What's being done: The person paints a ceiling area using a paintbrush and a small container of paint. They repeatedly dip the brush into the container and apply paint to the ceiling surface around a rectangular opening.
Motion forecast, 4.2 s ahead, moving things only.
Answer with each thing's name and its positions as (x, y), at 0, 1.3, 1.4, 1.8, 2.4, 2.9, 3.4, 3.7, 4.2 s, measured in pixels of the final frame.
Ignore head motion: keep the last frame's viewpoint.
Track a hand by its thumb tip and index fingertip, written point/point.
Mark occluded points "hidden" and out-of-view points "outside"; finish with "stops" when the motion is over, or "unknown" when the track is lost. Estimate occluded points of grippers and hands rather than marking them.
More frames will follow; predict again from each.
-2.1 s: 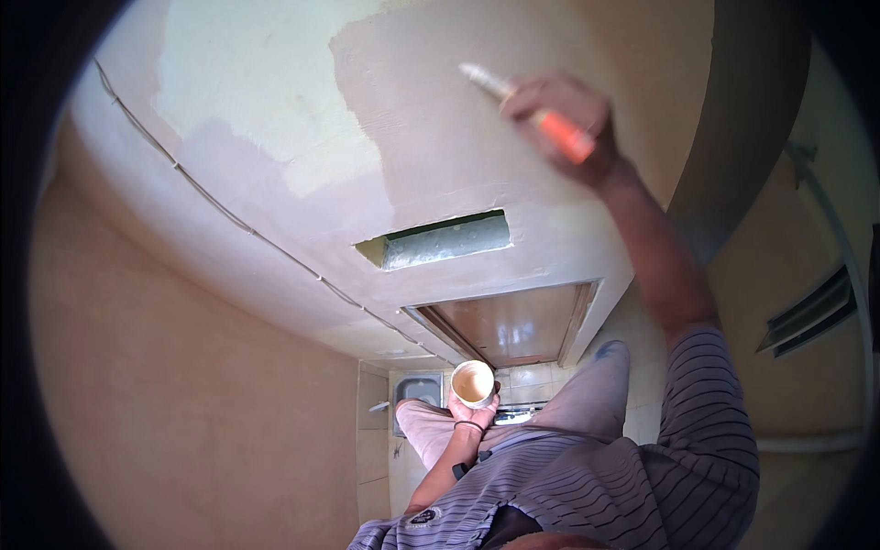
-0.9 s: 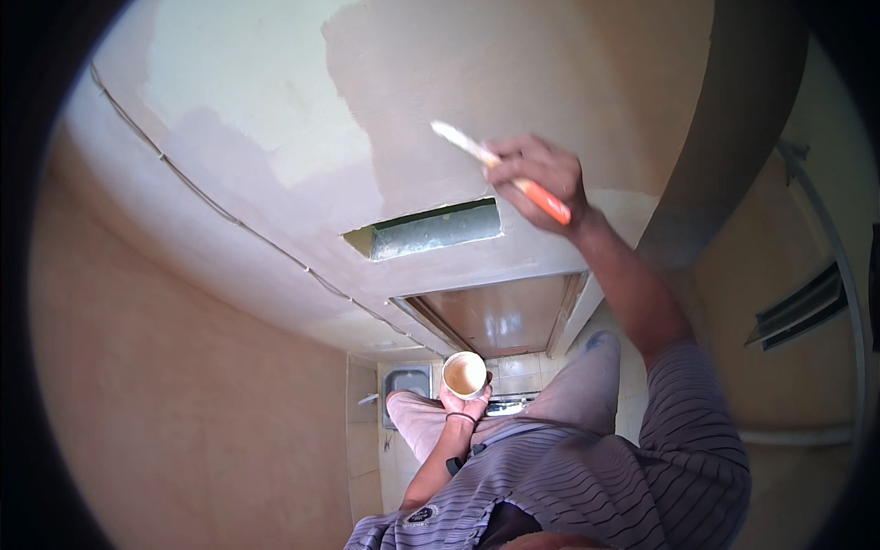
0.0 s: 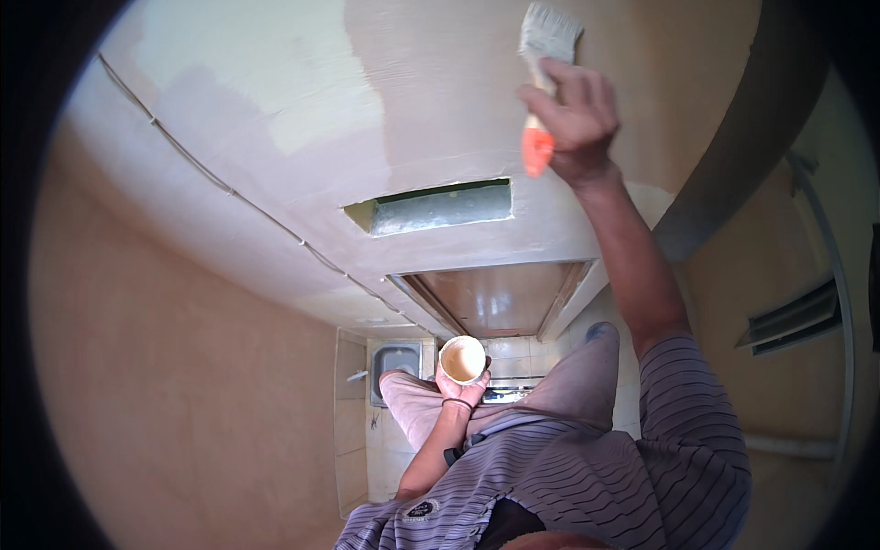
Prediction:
paintbrush with orange-tipped handle: (543, 89) (559, 3) (509, 59) (538, 249) (562, 334) (543, 314) (489, 344) (480, 347) (480, 346)
right hand: (533, 108)/(528, 99) outside (507, 62)/(495, 54) (533, 248)/(537, 244) (571, 325)/(566, 329) (551, 313)/(552, 304) (482, 345)/(489, 338) (474, 349)/(483, 342) (473, 353)/(480, 343)

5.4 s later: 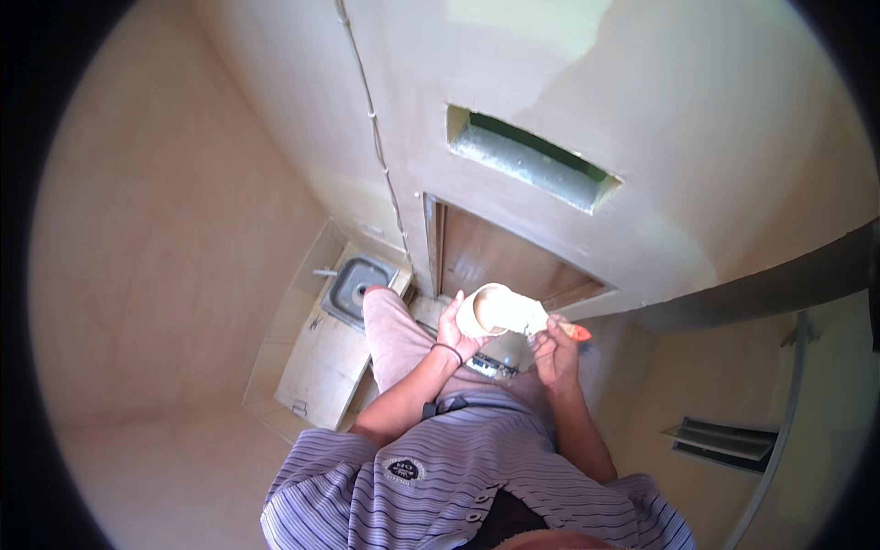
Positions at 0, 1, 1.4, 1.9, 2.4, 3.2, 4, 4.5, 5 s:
paintbrush with orange-tipped handle: (539, 320) outside outside (468, 19) outside outside (592, 0) (521, 143) (655, 46)
small white paint container: (483, 312) (475, 287) stops
left hand: (457, 291)/(490, 292) (440, 272)/(468, 268) (436, 275)/(463, 269) (434, 274)/(464, 266) (439, 273)/(468, 267) (431, 273)/(460, 266) stops
right hand: (552, 320)/(552, 316) outside outside (460, 39)/(468, 36) outside outside (580, 5)/outside (525, 158)/(522, 155) (648, 42)/(649, 37)

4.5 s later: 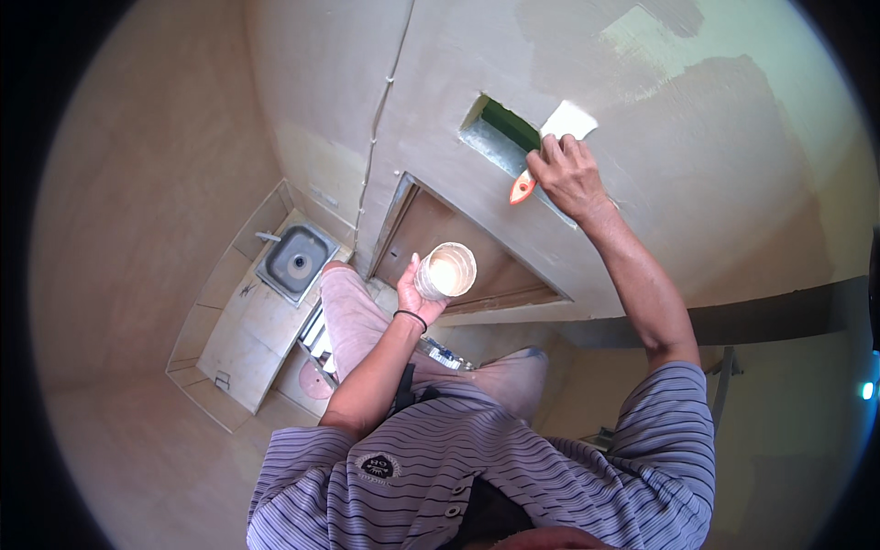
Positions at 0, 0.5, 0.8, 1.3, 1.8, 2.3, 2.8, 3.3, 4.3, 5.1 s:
paintbrush with orange-tipped handle: (549, 151) (701, 118) (717, 121) (533, 159) (591, 165) (513, 130) (526, 124) (574, 177) (563, 154) (571, 197)
small white paint container: (445, 272) (447, 273) (448, 274) (445, 273) (442, 271) (419, 277) (408, 268) stops
left hand: (412, 254)/(440, 253) (413, 255)/(440, 255) (415, 255)/(442, 254) (410, 255)/(440, 253) (406, 255)/(433, 252) (378, 261)/(408, 254) (371, 257)/(399, 249) (372, 257)/(399, 248) (374, 254)/(401, 246) (378, 256)/(406, 249)
right hand: (547, 166)/(546, 163) (697, 113)/(700, 110) (710, 118)/(710, 106) (531, 169)/(529, 166) (581, 167)/(582, 164) (496, 133)/(494, 130) (514, 131)/(516, 124) (561, 179)/(558, 175) (566, 170)/(563, 168) (573, 217)/(571, 214)

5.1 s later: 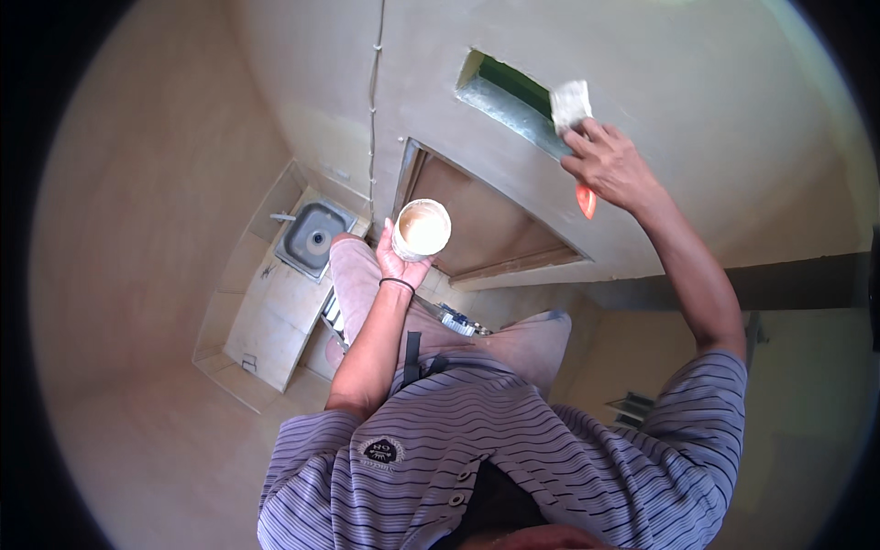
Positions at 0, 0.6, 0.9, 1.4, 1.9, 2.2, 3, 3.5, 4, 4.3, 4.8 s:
paintbrush with orange-tipped handle: (579, 146) (523, 42) outside (502, 19) (471, 27) outside (502, 28) outside (604, 8) (729, 25) (645, 12)
right hand: (582, 167)/(580, 164) (513, 51)/(509, 42) outside (492, 29)/(498, 29) (474, 33)/(467, 31) outside (503, 33)/(496, 33) outside (595, 4)/outside (718, 13)/(723, 15) (644, 10)/(635, 5)

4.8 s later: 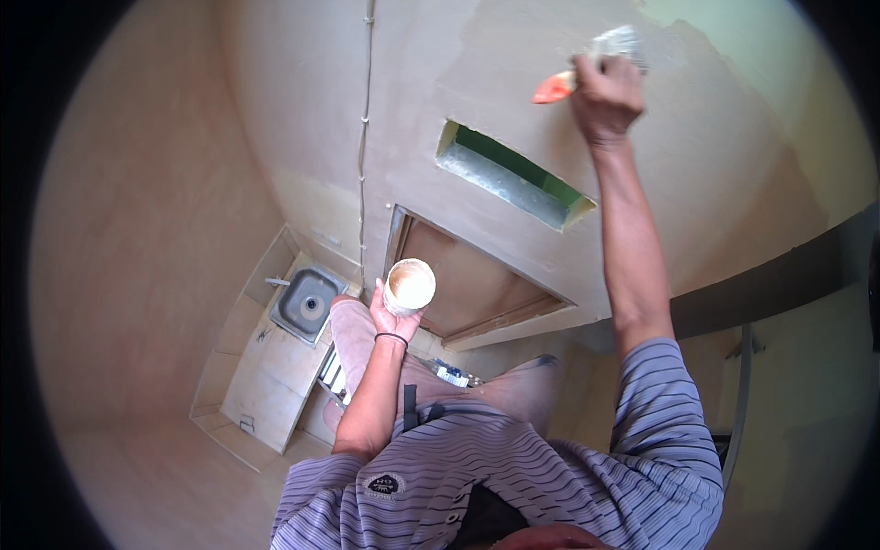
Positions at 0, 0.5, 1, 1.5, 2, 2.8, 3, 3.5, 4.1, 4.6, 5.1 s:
paintbrush with orange-tipped handle: (590, 69) (612, 66) (679, 148) (594, 52) (637, 110) (636, 51) (509, 55) (629, 22) (633, 38) (619, 52) (660, 38)
right hand: (589, 67)/(581, 64) (602, 57)/(605, 57) (669, 136)/(667, 128) (585, 46)/(582, 44) (626, 100)/(624, 98) (625, 44)/(622, 35) (503, 64)/(502, 63) (613, 8)/(619, 10) (625, 41)/(626, 37) (607, 54)/(605, 44) (651, 32)/(650, 29)

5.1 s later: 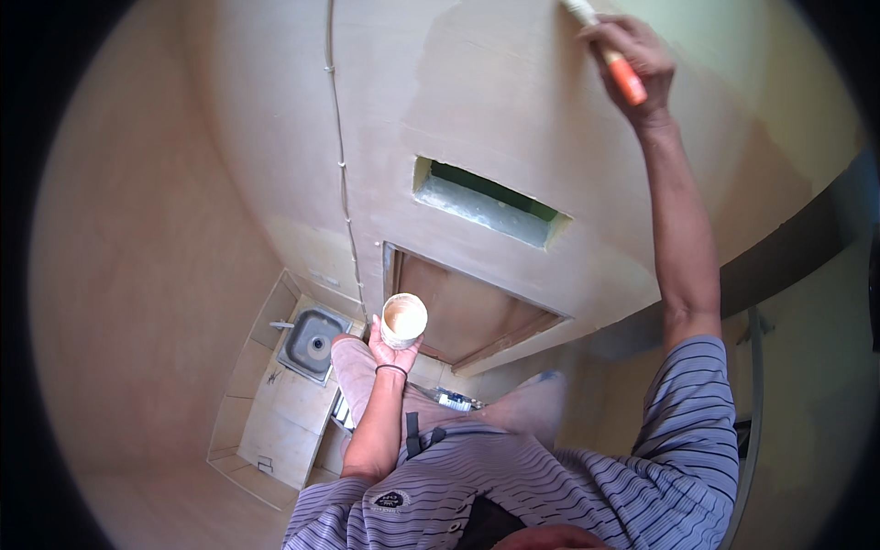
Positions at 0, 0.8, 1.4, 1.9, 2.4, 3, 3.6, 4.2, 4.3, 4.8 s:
paintbrush with orange-tipped handle: (602, 44) (539, 251) (508, 361) (502, 359) (495, 358) (483, 324) (468, 72) (449, 39) (459, 38) outside
small white paint container: (403, 320) (399, 330) (424, 360) (432, 361) (422, 360) (372, 347) (374, 344) (371, 346) (372, 344) (377, 342)
left hand: (371, 316)/(396, 306) (375, 325)/(400, 313) (411, 347)/(437, 345) (415, 347)/(440, 346) (402, 346)/(427, 342) (346, 340)/(363, 329) (345, 341)/(363, 328) (344, 343)/(360, 331) (345, 341)/(361, 330) (348, 337)/(366, 326)
right hand: (593, 40)/(591, 37) (528, 250)/(539, 243) (521, 352)/(511, 355) (520, 351)/(509, 354) (510, 357)/(507, 357) (500, 329)/(498, 324) (465, 93)/(467, 74) (450, 50)/(451, 46) (457, 47)/(457, 41) outside

